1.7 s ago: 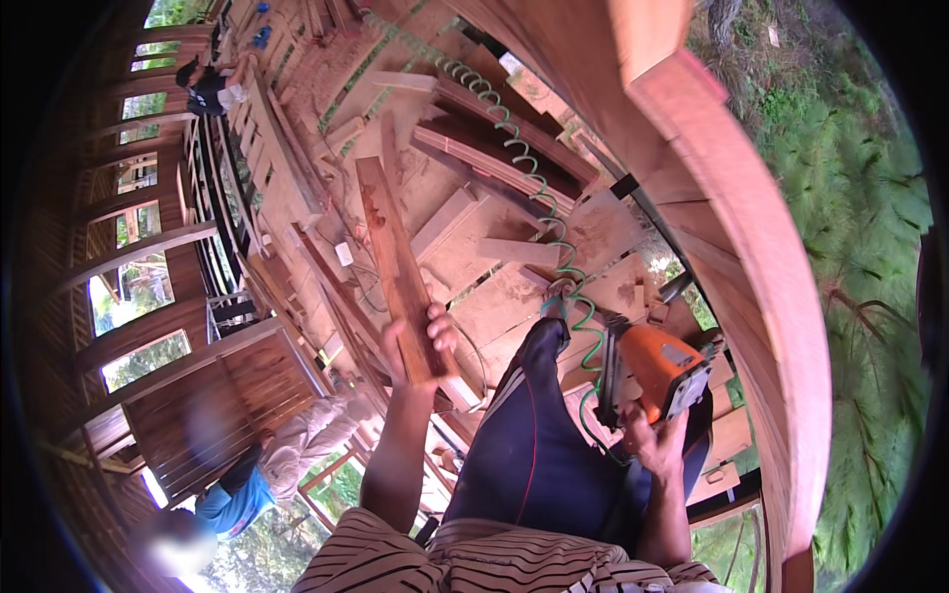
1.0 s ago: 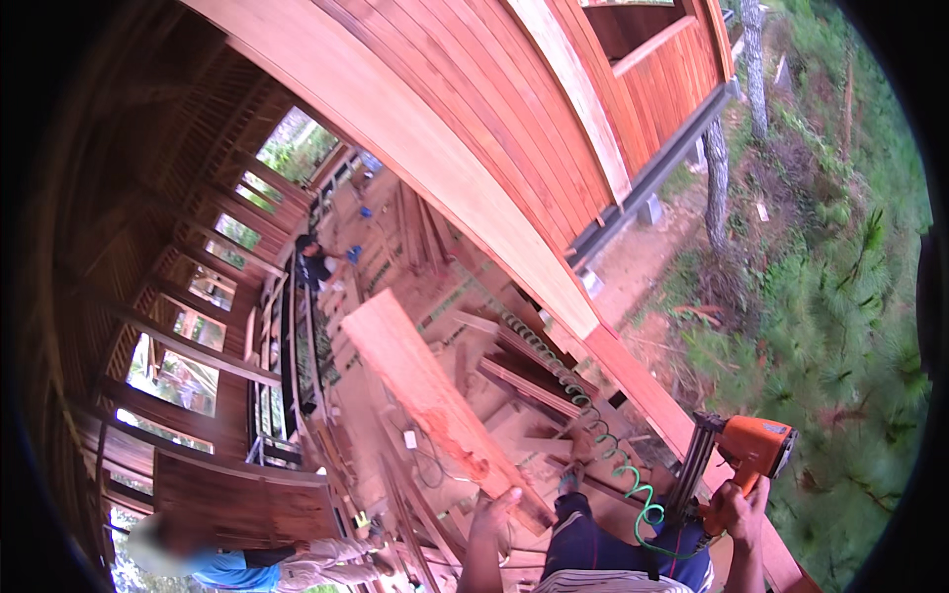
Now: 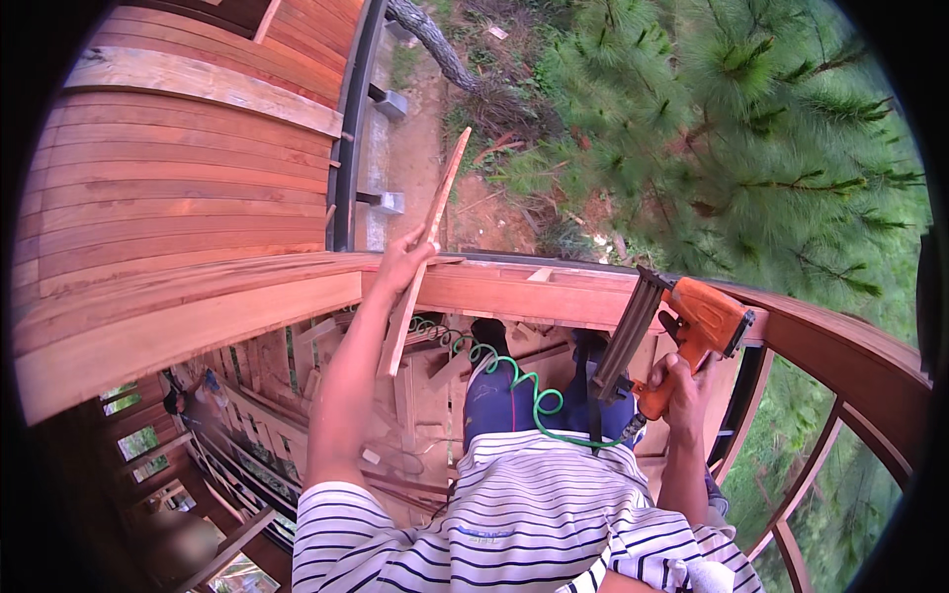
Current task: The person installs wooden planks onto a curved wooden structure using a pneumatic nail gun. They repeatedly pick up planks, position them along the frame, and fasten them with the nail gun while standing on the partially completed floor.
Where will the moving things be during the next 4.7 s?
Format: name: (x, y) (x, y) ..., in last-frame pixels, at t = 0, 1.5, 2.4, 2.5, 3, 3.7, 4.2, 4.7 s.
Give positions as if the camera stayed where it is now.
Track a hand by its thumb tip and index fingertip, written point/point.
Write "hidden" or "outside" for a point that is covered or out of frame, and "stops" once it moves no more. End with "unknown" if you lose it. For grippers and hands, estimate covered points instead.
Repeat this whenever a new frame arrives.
orange pneumatic nail gun: (688, 329) (578, 254) (552, 234) (547, 231) (522, 231) (464, 222) (443, 233) (446, 232)
reddish wooden plank: (427, 245) (441, 288) (441, 292) (441, 293) (444, 292) (446, 293) stops
green coiled air hose: (512, 374) (463, 308) (453, 302) (453, 298) (446, 298) (439, 274) stops
left hand: (434, 248)/(422, 228) (460, 285)/(455, 276) (456, 289)/(454, 278) (456, 288)/(454, 278) (460, 286)/(457, 279) stops
right hand: (672, 355)/(683, 335) (560, 267)/(581, 270) (534, 256)/(551, 252) (529, 252)/(545, 248) (504, 255)/(517, 250) (465, 235)/(473, 236) (447, 246)/(455, 244) (444, 247)/(455, 245)

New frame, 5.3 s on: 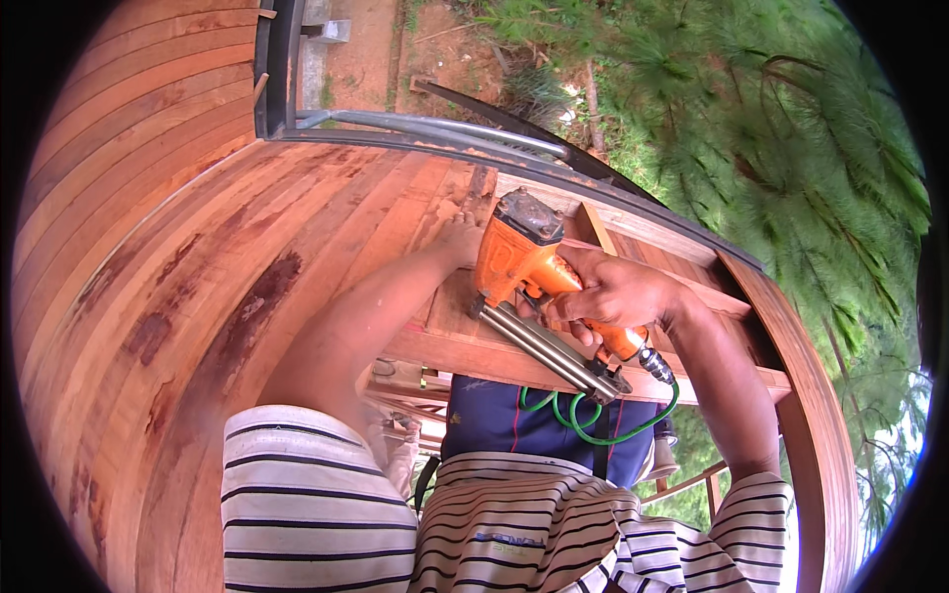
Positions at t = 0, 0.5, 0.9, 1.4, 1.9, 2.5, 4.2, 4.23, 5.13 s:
orange pneumatic nail gun: (526, 270) (528, 258) (519, 259) (556, 182) (541, 133) (514, 150) (508, 176) stops
green coiled air hose: (581, 415) (581, 410) (574, 407) (588, 398) (549, 342) (551, 338) (620, 289) (620, 289) (616, 298)
left hand: (490, 249)/(480, 221) (494, 254)/(492, 235) (492, 250)/(492, 240) (469, 243)/(467, 227) (484, 255)/(468, 213) (482, 259)/(476, 212) (447, 246)/(454, 202) (447, 245)/(454, 201) (437, 217)/(453, 198)
right hand: (555, 313)/(539, 286) (550, 305)/(533, 274) (542, 307)/(518, 275) (574, 219)/(560, 205) (535, 138)/(532, 139) (514, 160)/(511, 162) (535, 196)/(524, 194) (534, 196)/(523, 193) (528, 196)/(513, 191)

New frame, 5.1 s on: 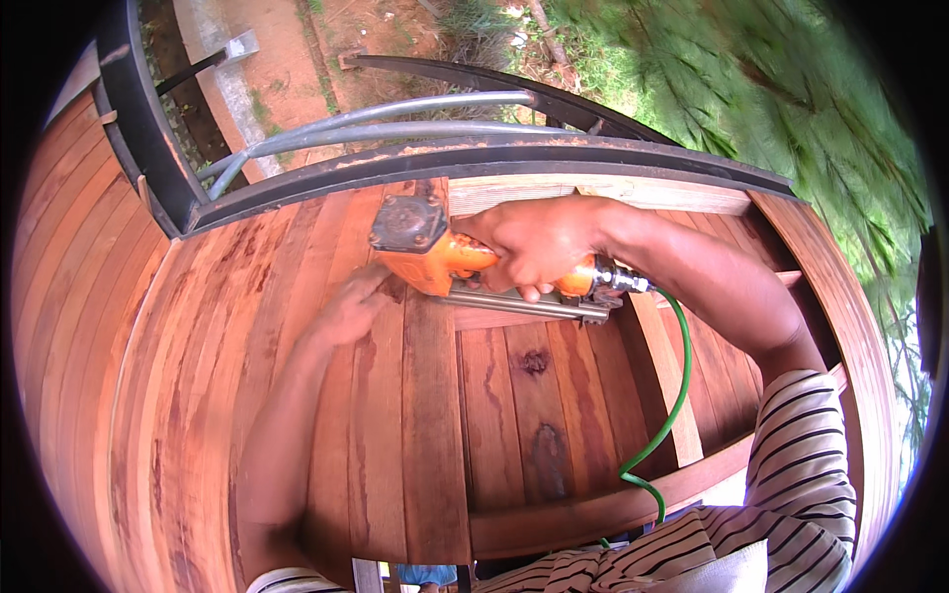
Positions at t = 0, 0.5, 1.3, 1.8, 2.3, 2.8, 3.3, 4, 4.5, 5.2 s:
orange pneumatic nail gun: (437, 255) (428, 250) (415, 256) (793, 232) (781, 534) (587, 419) (610, 362) (591, 408) (652, 553) (788, 511)
reddish wooden plank: hidden hidden hidden hidden hidden hidden hidden (379, 422) (494, 511) (567, 547)
green coiled air hose: (652, 445) (646, 447) (615, 454) (601, 511) (595, 542) (429, 406) (433, 335) (418, 398) (520, 574) (666, 567)
left hand: (381, 302)/(394, 260) (377, 292)/(393, 260) (325, 250)/(342, 231) unknown
right hand: (491, 284)/(466, 268) (477, 288)/(453, 274) (454, 298)/(424, 269) (780, 300)/(755, 219) (748, 548)/(765, 520) (584, 440)/(581, 429) (597, 386)/(600, 365) (590, 429)/(587, 421) (658, 558)/(648, 548) (761, 526)/(770, 514)

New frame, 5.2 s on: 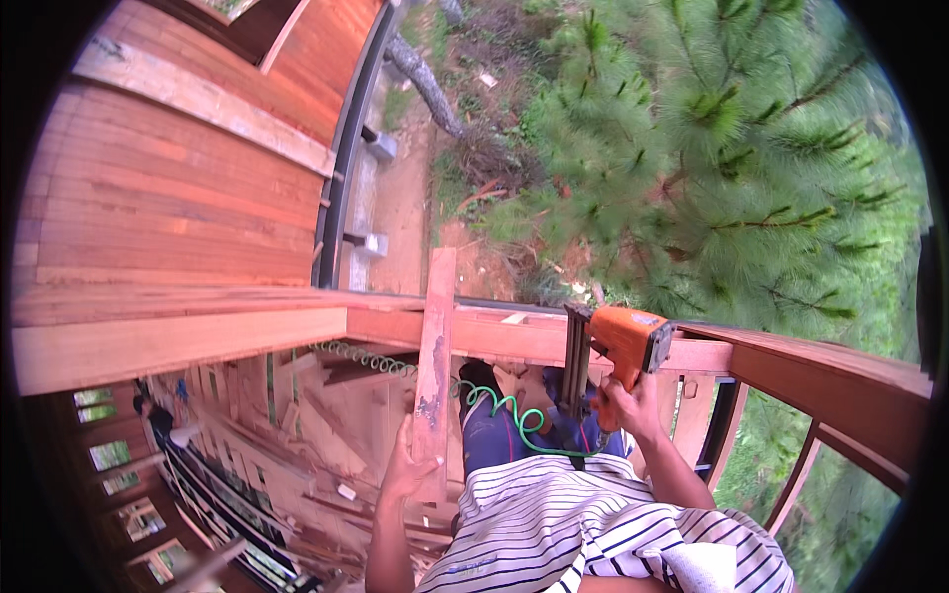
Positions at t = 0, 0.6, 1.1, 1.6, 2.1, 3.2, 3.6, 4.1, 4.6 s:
orange pneumatic nail gun: (620, 348) (629, 328) (623, 279) (611, 275) (581, 264) (541, 260) (521, 257) (467, 266) (444, 274)
reddish wooden plank: (434, 371) (448, 313) (457, 253) (447, 318) (436, 312) (435, 325) stops
green coiled air hose: (504, 408) (504, 388) (445, 386) (467, 358) (456, 342) (442, 348) (446, 338) (444, 321) (444, 312)
left hand: (441, 456)/(418, 420) (444, 378)/(419, 353) (444, 287)/(425, 286) (455, 331)/(446, 315) (442, 328)/(437, 314) (445, 340)/(449, 320) (447, 337)/(451, 324) (451, 340)/(454, 328) (449, 329)/(457, 329)
right hand: (606, 379)/(606, 364) (609, 357)/(618, 336) (624, 285)/(615, 276) (612, 278)/(617, 273) (573, 272)/(583, 268) (535, 267)/(546, 262) (517, 274)/(522, 267) (477, 280)/(476, 279) (457, 282)/(452, 285)

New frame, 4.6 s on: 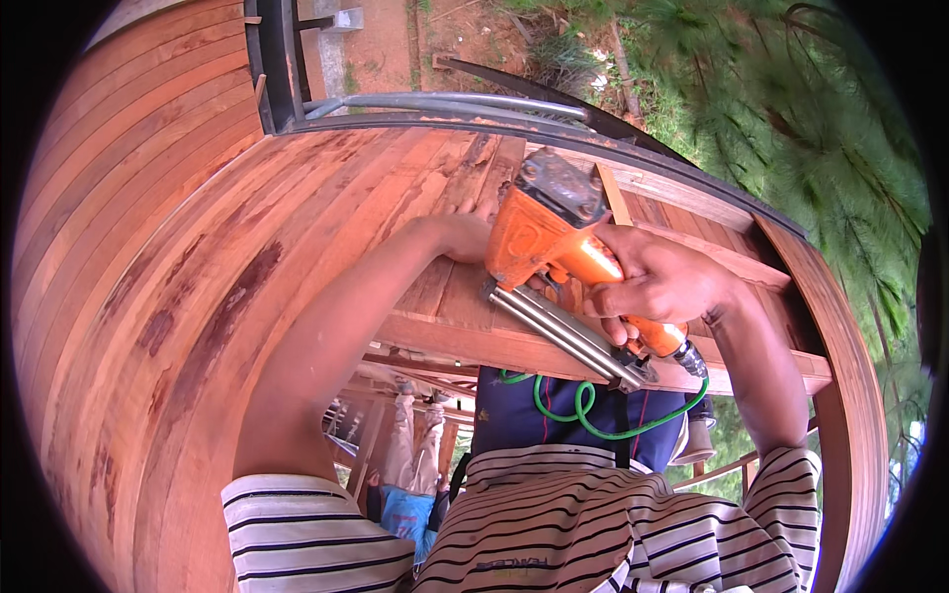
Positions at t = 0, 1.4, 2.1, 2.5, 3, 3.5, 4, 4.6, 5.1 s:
orange pneumatic nail gun: (552, 245) (514, 240) (824, 200) (811, 306) (813, 416) (747, 479) (652, 481) (597, 492) (621, 503)
reddish wooden plank: (485, 225) (483, 223) (486, 214) (482, 211) (542, 210) (471, 415) (444, 317) hidden hidden
green coiled air hose: (574, 402) (596, 395) (589, 428) (565, 424) (602, 462) (521, 465) (459, 384) (467, 509) (500, 524)
left hand: (523, 261)/(523, 228) (510, 267)/(514, 252) (510, 272)/(504, 239) (500, 248)/(501, 229) (477, 370)/(470, 317) (543, 489)/(520, 493) (459, 330)/(456, 334) (517, 492)/(536, 480) (549, 491)/(571, 495)
right hand: (596, 304)/(570, 272) (555, 293)/(528, 275) (788, 228)/(803, 200) (778, 333)/(790, 295) (779, 443)/(805, 399) (707, 499)/(720, 468) (630, 489)/(648, 470) (577, 497)/(589, 486) (603, 510)/(615, 500)

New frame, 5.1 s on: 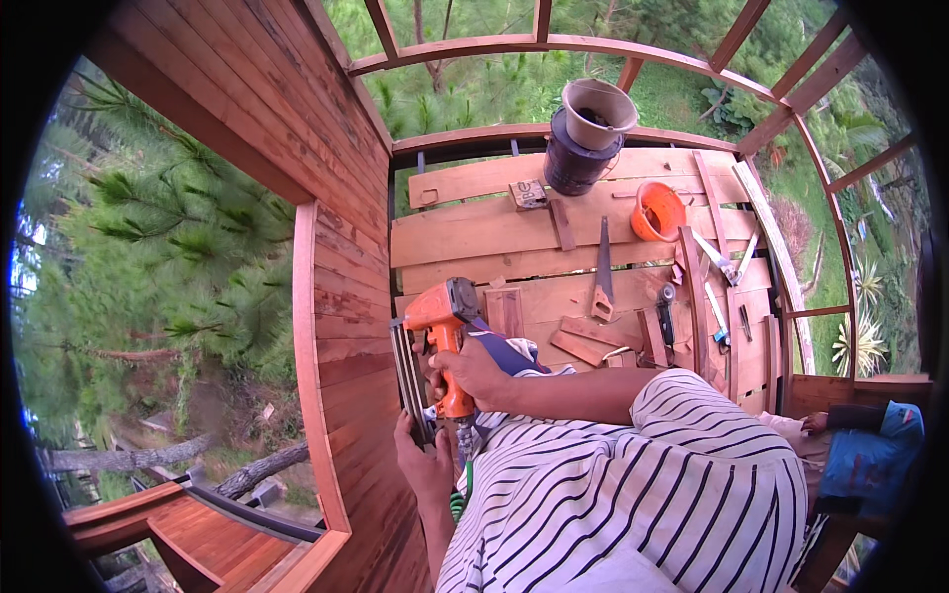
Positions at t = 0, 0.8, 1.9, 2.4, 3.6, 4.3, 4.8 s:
orange pneumatic nail gun: (439, 329) (503, 306) (567, 283) (573, 279) (577, 273) stops
green coiled air hose: (463, 497) (505, 483) (563, 294) hidden hidden hidden hidden
left hand: (443, 433)/(412, 418) (464, 456)/(446, 453) (533, 213)/(533, 209) (527, 210)/(525, 210) (524, 214)/(522, 214) (524, 213)/(526, 213) (530, 216)/(533, 214)
right hand: (433, 362)/(427, 349) (501, 333)/(500, 324) (561, 283)/(559, 285) (567, 278)/(564, 280) (571, 273)/(567, 275) stops

